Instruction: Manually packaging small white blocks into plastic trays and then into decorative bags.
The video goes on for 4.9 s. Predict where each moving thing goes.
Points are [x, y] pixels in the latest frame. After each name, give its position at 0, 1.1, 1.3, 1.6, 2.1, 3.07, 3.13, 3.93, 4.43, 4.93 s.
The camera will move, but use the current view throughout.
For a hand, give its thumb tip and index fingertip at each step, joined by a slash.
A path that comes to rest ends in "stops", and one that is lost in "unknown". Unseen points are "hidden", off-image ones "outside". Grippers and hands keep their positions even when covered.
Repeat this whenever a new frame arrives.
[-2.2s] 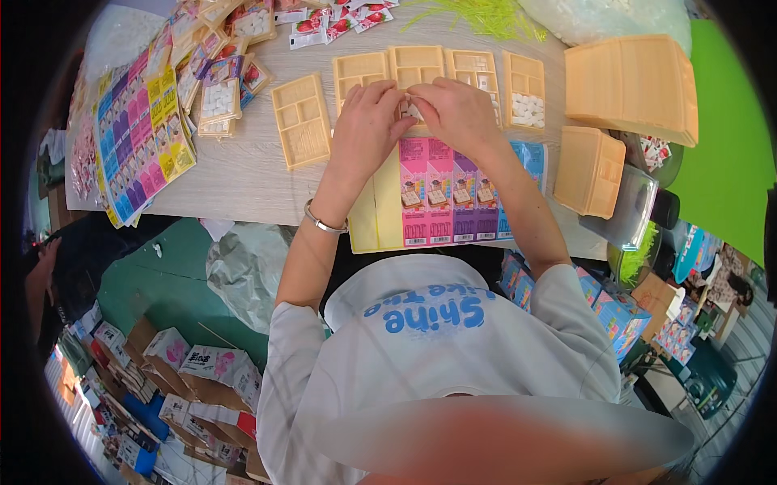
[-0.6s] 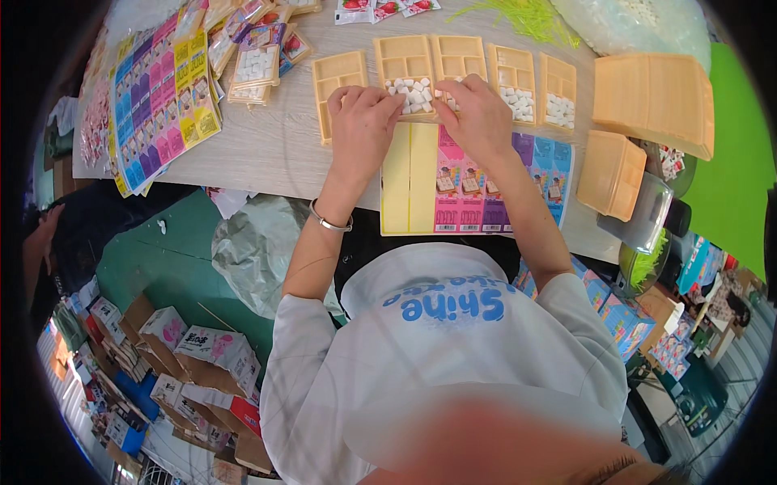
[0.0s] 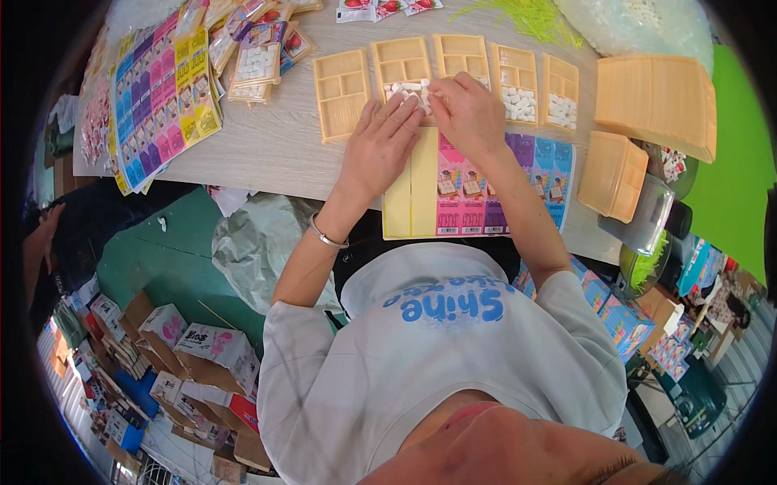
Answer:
beige plastic compartment tray: [403, 80] [403, 85] [404, 84] [404, 84] [403, 85] [406, 88] [407, 88] [410, 66] stops
handful of small white blocks: hidden hidden hidden hidden hidden hidden hidden hidden outside [479, 43]
left hand: [414, 137]/[422, 109] [404, 120]/[402, 106] [403, 115]/[400, 103] [409, 100]/[407, 90] [402, 112]/[407, 91] [417, 152]/[412, 113] [420, 153]/[414, 110] [359, 124]/[318, 87] [351, 144]/[342, 127] [358, 141]/[355, 133]
right hand: [433, 97]/[435, 94] [429, 90]/[429, 87] [425, 91]/[428, 80] [422, 99]/[424, 94] [441, 100]/[438, 92] [433, 119]/[422, 108] [433, 117]/[422, 106] outside outside outside

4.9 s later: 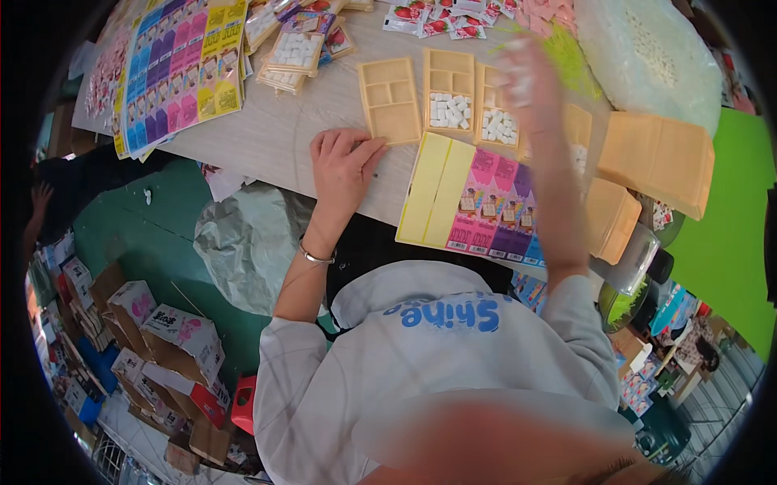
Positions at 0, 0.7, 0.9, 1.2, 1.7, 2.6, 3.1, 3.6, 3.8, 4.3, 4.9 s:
handful of small white blocks: [520, 80] [396, 124] stops
left hand: [383, 149]/[383, 140] [391, 148]/[389, 141] [392, 149]/[389, 141] [397, 147]/[393, 128] [398, 157]/[397, 128] [403, 157]/[409, 122] [413, 167]/[398, 119] [388, 156]/[382, 133] [389, 137]/[386, 128] [391, 139]/[392, 124] [417, 169]/[401, 120]
right hand: [534, 37]/[520, 36] [392, 111]/[391, 110] [407, 88]/[400, 100] [428, 66]/[417, 69] [419, 72]/[404, 76] [424, 127]/[421, 121] [426, 137]/[427, 129] [438, 131]/[436, 131] [419, 128]/[421, 126] [410, 128]/[413, 122] [405, 99]/[411, 95]

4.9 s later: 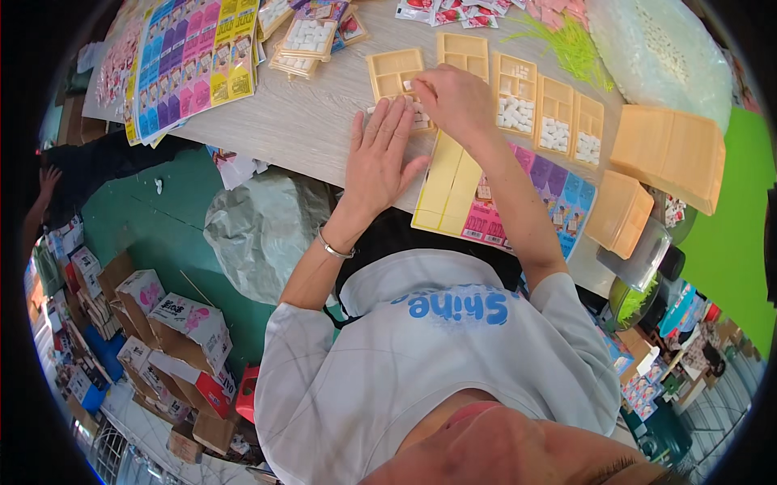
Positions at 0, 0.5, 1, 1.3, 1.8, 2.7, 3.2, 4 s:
left hand: [427, 157]/[410, 108] [424, 157]/[412, 116] [424, 156]/[409, 115] [423, 156]/[410, 117] [427, 153]/[413, 105] [425, 151]/[416, 106] [366, 114]/[361, 101] [458, 112]/[457, 98]
right hand: [414, 88]/[419, 85] [421, 97]/[426, 94] [426, 100]/[418, 94] [430, 105]/[418, 99] [435, 111]/[422, 102] [459, 130]/[449, 117] [523, 137]/[514, 128] [522, 131]/[513, 127]

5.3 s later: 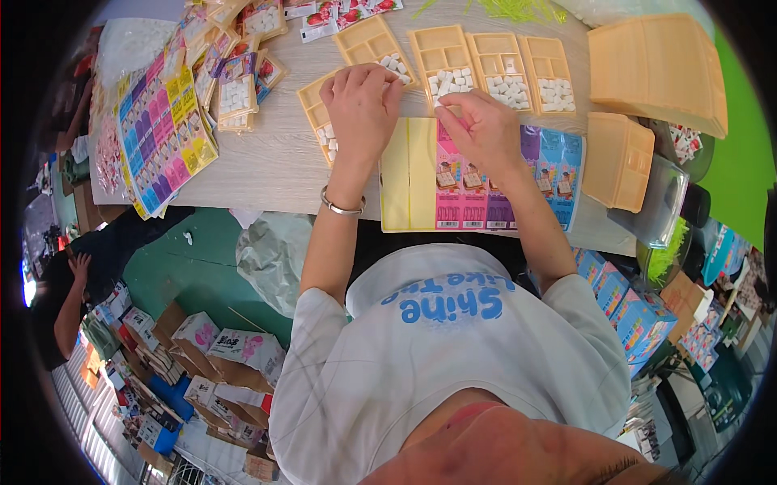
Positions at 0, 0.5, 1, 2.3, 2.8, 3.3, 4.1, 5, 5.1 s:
beige plastic compartment tray: [378, 58] [380, 60] [392, 70] [388, 75] stops
left hand: [395, 82]/[390, 82] [412, 96]/[407, 54] [438, 136]/[404, 67] [490, 197]/[482, 128] [401, 114]/[380, 91] [386, 105]/[380, 100] [403, 107]/[413, 81] [412, 108]/[407, 80] [415, 108]/[408, 77]
right hand: [439, 111]/[445, 102] [465, 98]/[469, 88] [511, 83]/[514, 75] [593, 8]/[586, 6] outside [405, 102]/[400, 88] [425, 83]/[426, 70] [434, 80]/[430, 73] [439, 77]/[434, 69]

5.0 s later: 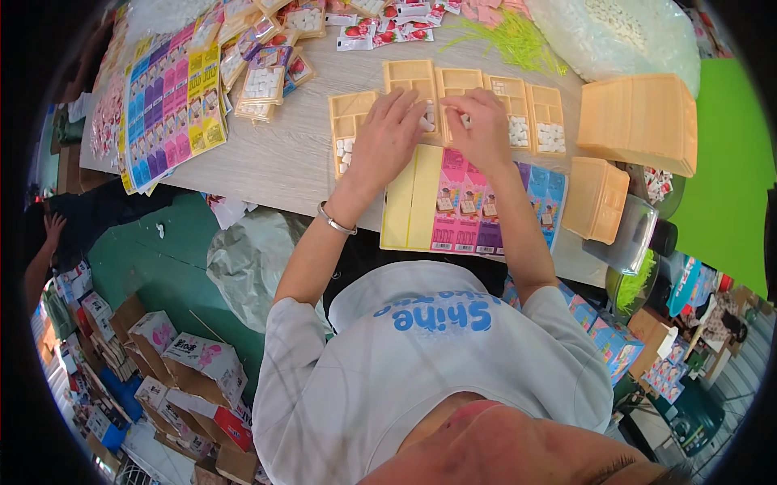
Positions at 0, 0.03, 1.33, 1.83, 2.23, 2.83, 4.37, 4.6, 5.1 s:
beige plastic compartment tray: [356, 133] [356, 133] [356, 133] [356, 133] [356, 133] [356, 133] [356, 133] [363, 102] [368, 105]
left hand: [423, 132]/[424, 106] [425, 133]/[425, 103] [410, 144]/[400, 103] [460, 166]/[456, 124] [460, 167]/[458, 125] [462, 167]/[453, 121] [463, 164]/[442, 117] [397, 123]/[377, 84] [385, 120]/[358, 82]
right hand: [448, 110]/[445, 103] [452, 108]/[449, 101] [524, 34]/[526, 32] [554, 86]/[554, 83] [559, 72]/[559, 72] [537, 65]/[541, 67] [438, 73]/[439, 71] [462, 39]/[462, 36] [414, 60]/[415, 56]

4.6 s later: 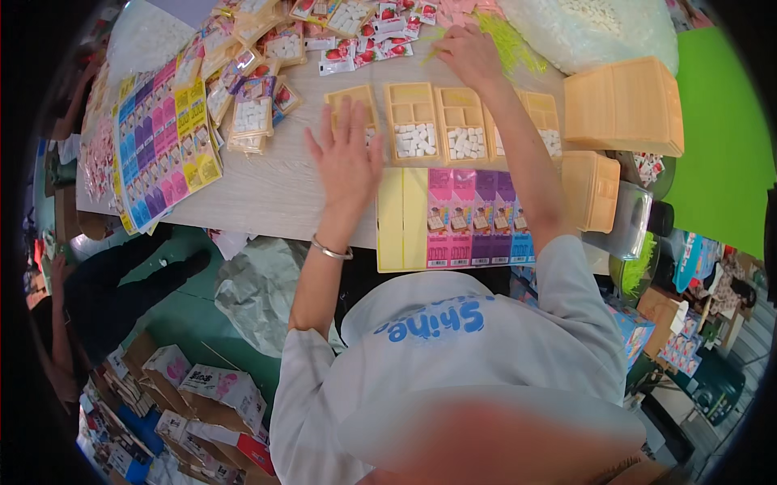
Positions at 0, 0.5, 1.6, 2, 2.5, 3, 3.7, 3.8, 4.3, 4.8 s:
small pink packet: hidden hidden [414, 61] [355, 101] hidden hidden [352, 99] stops
handful of pink packets: hidden hidden hidden hidden hidden outside [465, 11] [459, 77] [448, 192] [420, 195]
left hand: [388, 142]/[364, 106] [376, 140]/[345, 106] [398, 108]/[380, 86] [356, 99]/[354, 102] [366, 108]/[361, 101] outside [455, 8]/[475, 20] [440, 50]/[478, 56] [440, 148]/[467, 154] [440, 187]/[438, 193]
right hand: [440, 50]/[441, 47] [397, 78]/[398, 73] [421, 51]/[417, 50] [468, 64]/[465, 57] outside outside [492, 41]/[486, 40] [469, 75]/[463, 70] [479, 156]/[470, 146] [444, 201]/[444, 188]

